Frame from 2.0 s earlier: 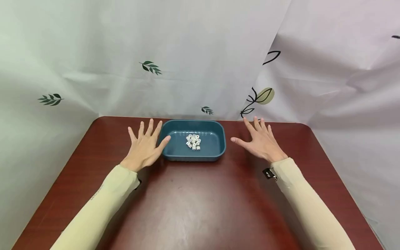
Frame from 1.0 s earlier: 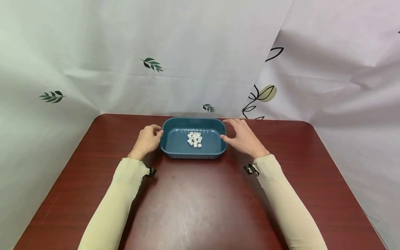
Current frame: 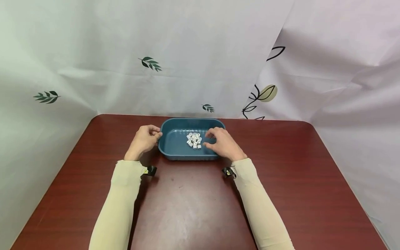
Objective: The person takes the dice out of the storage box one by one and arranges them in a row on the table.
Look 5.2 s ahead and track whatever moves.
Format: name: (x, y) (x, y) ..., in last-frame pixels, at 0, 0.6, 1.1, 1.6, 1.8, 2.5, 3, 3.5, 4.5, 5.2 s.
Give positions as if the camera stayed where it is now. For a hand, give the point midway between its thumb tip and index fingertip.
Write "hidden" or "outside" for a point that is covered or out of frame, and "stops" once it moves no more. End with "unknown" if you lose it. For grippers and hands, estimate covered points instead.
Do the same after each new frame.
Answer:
small white die: (199, 147) (199, 147) (199, 147) (199, 147) (199, 147) (199, 146) (199, 145) (201, 142) (212, 135) (226, 132)
right hand: (201, 143) (199, 144) (198, 148) (197, 149) (196, 150) (196, 150) (197, 147) (198, 146) (210, 138) (224, 134)

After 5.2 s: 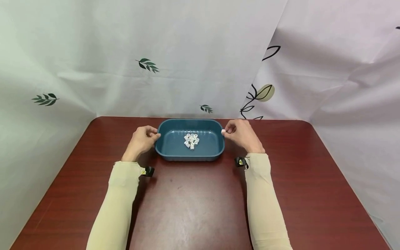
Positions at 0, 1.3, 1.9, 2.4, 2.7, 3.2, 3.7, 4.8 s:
small white die: (223, 131) (230, 138) stops
right hand: (222, 133) (230, 140) (229, 142) (230, 141) (229, 139) (222, 133) (210, 133) (196, 143)

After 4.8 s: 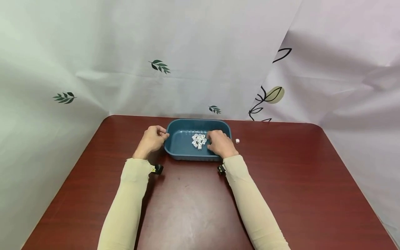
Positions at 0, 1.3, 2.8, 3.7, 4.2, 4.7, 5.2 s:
small white die: (205, 140) (207, 142) (219, 136) (234, 133) (239, 133) (243, 135) (243, 138)
right hand: (204, 143) (204, 143) (217, 140) (232, 136) (239, 136) (243, 138) (243, 140)

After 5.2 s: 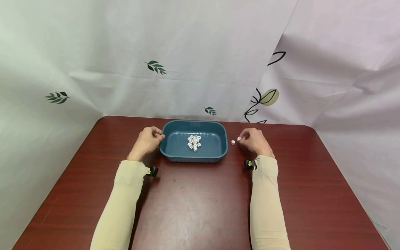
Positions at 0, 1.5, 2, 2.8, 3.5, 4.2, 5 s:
right hand: (239, 141) (235, 144) (236, 145) (236, 141) (224, 135) (203, 140) (196, 145)

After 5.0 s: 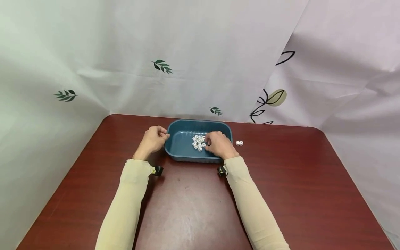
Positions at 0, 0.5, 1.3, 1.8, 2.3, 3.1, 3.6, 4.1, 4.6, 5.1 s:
small white die: (204, 144) (203, 145) (206, 141) (209, 141) (214, 138) (223, 135) (232, 132) (240, 134) (246, 137) (247, 141)
right hand: (201, 145) (201, 146) (203, 143) (206, 143) (211, 141) (222, 137) (231, 136) (239, 138) (245, 139) (246, 144)

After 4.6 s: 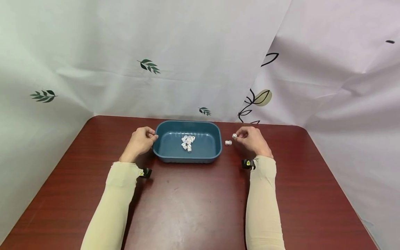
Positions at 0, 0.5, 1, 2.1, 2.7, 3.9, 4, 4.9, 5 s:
right hand: (234, 139) (235, 143) (234, 144) (234, 142) (230, 137) (203, 139) (201, 140) (187, 152) (187, 152)

